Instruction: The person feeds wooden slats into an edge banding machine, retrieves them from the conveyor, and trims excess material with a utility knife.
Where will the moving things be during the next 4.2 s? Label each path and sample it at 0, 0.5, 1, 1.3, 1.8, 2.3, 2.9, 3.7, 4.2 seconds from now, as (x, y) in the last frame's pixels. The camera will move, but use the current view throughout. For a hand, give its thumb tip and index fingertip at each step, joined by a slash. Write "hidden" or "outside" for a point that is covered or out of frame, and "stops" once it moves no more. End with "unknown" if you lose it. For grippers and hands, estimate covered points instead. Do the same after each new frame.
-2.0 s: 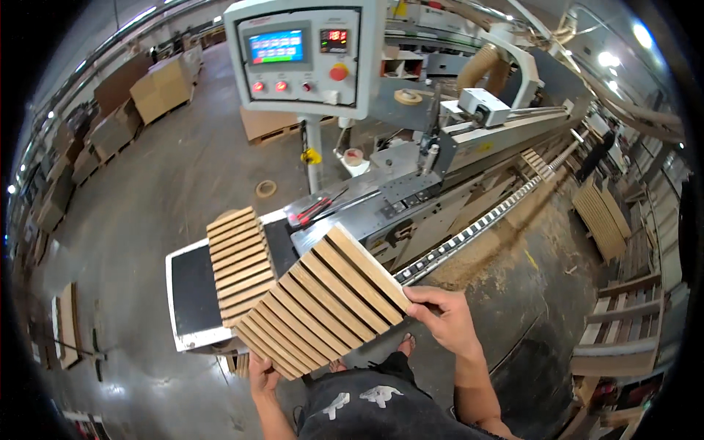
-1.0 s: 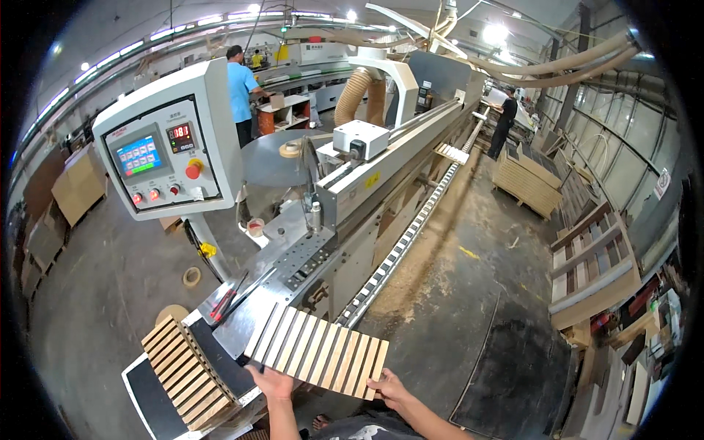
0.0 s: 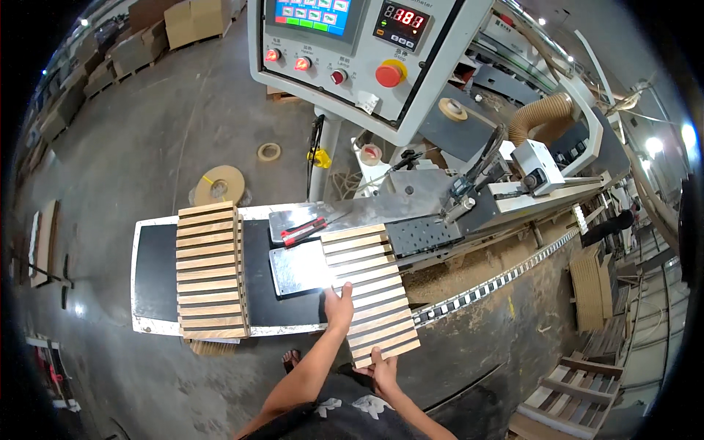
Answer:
slatted wooden panel: (368, 294) (433, 265) (500, 279) (525, 272) (553, 278) stops
slatted wooden panel: (209, 271) (209, 271) (209, 271) (209, 271) (209, 271) (209, 271) (215, 268) (221, 291) (228, 324)
left hand: (348, 283)/(334, 283) (381, 277)/(366, 276) (411, 262)/(388, 265) (431, 254)/(411, 257) (454, 277)/(445, 272) (212, 324)/(204, 317) (199, 333)/(192, 327) (224, 355)/(210, 343) (228, 382)/(230, 368)
right hand: (376, 346)/(379, 344) (409, 336)/(415, 334) (432, 319)/(435, 321) (457, 306)/(457, 305) (480, 296)/(471, 300) (405, 387)/(398, 397) (370, 379)/(371, 378) (258, 367)/(255, 360) (268, 383)/(262, 361)

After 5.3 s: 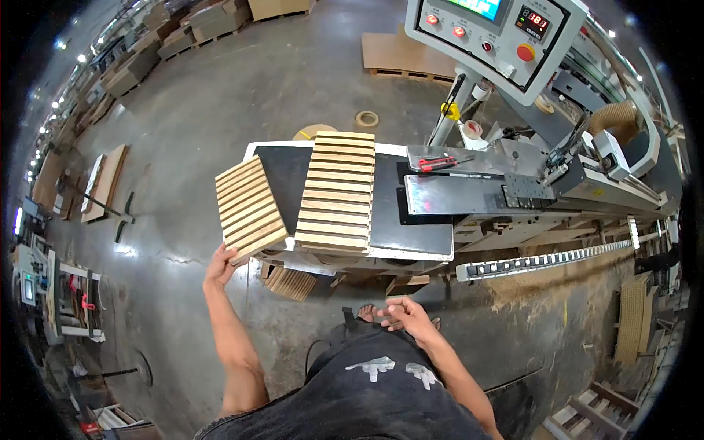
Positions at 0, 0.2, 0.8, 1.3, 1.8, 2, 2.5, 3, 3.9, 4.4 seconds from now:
slatted wooden panel: (338, 191) (338, 191) (338, 191) (338, 191) (338, 191) (366, 196) (311, 223) (413, 230) (478, 248) (486, 232)
left hand: (234, 246)/(236, 236) (234, 248)/(231, 238) (329, 231)/(296, 243) (328, 234)/(294, 241) (329, 239)/(303, 236) (325, 245)/(301, 239) (322, 249)/(303, 241) (322, 290)/(327, 264) (462, 246)/(455, 242) (471, 229)/(461, 226)
right hand: (392, 305)/(388, 303) (392, 302)/(389, 300) (388, 293)/(384, 292) (385, 295)/(382, 295) (385, 296)/(382, 296) (387, 297)/(384, 296) (409, 288)/(402, 288) (459, 261)/(472, 231) (511, 296)/(516, 297) (475, 286)/(461, 291)

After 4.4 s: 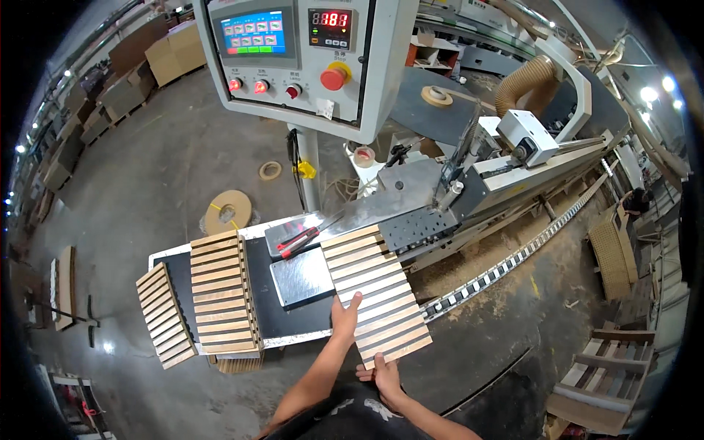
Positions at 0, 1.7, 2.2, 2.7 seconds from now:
slatted wooden panel: (374, 295) (529, 250) stops
right hand: (378, 352)/(369, 356) (617, 346)/(633, 329) (534, 430)/(547, 421) (307, 406)/(307, 383)

